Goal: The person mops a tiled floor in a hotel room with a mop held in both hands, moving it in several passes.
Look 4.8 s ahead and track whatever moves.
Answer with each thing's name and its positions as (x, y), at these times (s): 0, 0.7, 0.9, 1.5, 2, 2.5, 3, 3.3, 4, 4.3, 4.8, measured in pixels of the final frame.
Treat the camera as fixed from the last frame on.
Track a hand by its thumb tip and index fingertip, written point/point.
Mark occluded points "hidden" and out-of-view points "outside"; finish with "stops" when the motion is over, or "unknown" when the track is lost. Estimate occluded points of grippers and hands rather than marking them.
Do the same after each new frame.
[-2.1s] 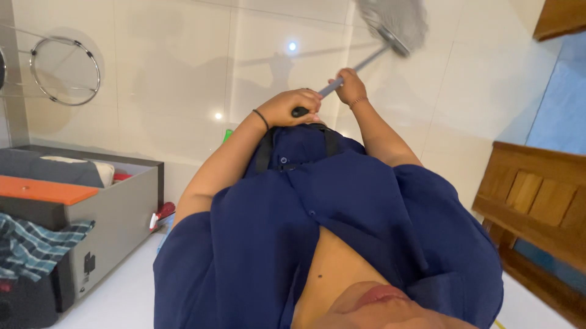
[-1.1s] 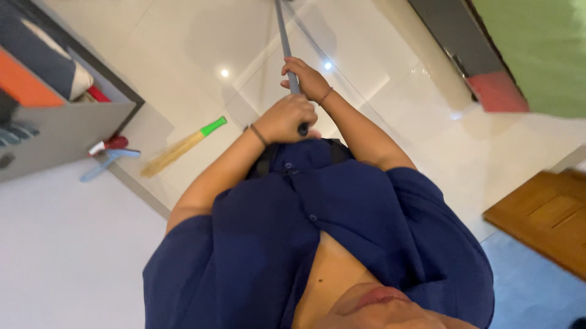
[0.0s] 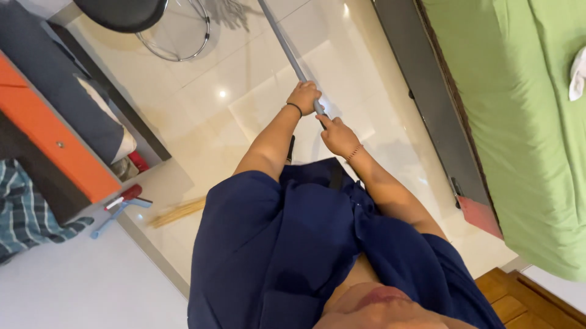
grey string mop with long handle: (286, 48) (302, 56) (289, 27) (295, 36) (306, 44) (381, 177) (430, 267) (416, 264) (335, 269) (330, 279) (398, 314)
left hand: (323, 108)/(318, 102) (349, 129)/(347, 127) (329, 93)/(325, 90) (336, 111)/(336, 107) (341, 114)/(334, 109) (387, 246)/(381, 237) (402, 293)/(408, 285) (394, 304)/(393, 293) outside outside outside
right hand: (326, 132)/(318, 117) (354, 145)/(349, 136) (329, 109)/(325, 99) (341, 131)/(335, 120) (346, 137)/(340, 124) (399, 281)/(397, 266) (395, 300)/(406, 289) (372, 250)/(400, 241) (283, 234)/(290, 234) (279, 240)/(283, 241) (360, 270)/(359, 275)

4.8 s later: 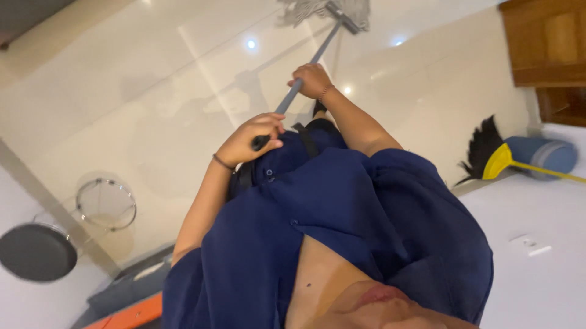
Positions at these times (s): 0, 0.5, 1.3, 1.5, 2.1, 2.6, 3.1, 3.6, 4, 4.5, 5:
grey string mop with long handle: (317, 58) outside outside outside outside outside outside outside outside outside outside
left hand: (282, 147)/(272, 143) (383, 42)/(370, 34) outside outside outside outside outside outside outside outside outside
right hand: (289, 89)/(299, 89) (364, 5)/outside (262, 7)/outside outside outside outside outside outside outside outside outside

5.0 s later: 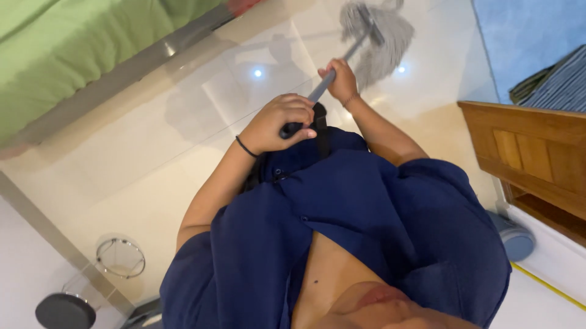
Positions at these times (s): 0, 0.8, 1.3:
grey string mop with long handle: (345, 58) (243, 184) (354, 145)
left hand: (315, 137)/(303, 128) (241, 267)/(223, 264) (348, 237)/(331, 234)
right hand: (319, 71)/(330, 72) (241, 187)/(244, 179) (328, 148)/(336, 147)

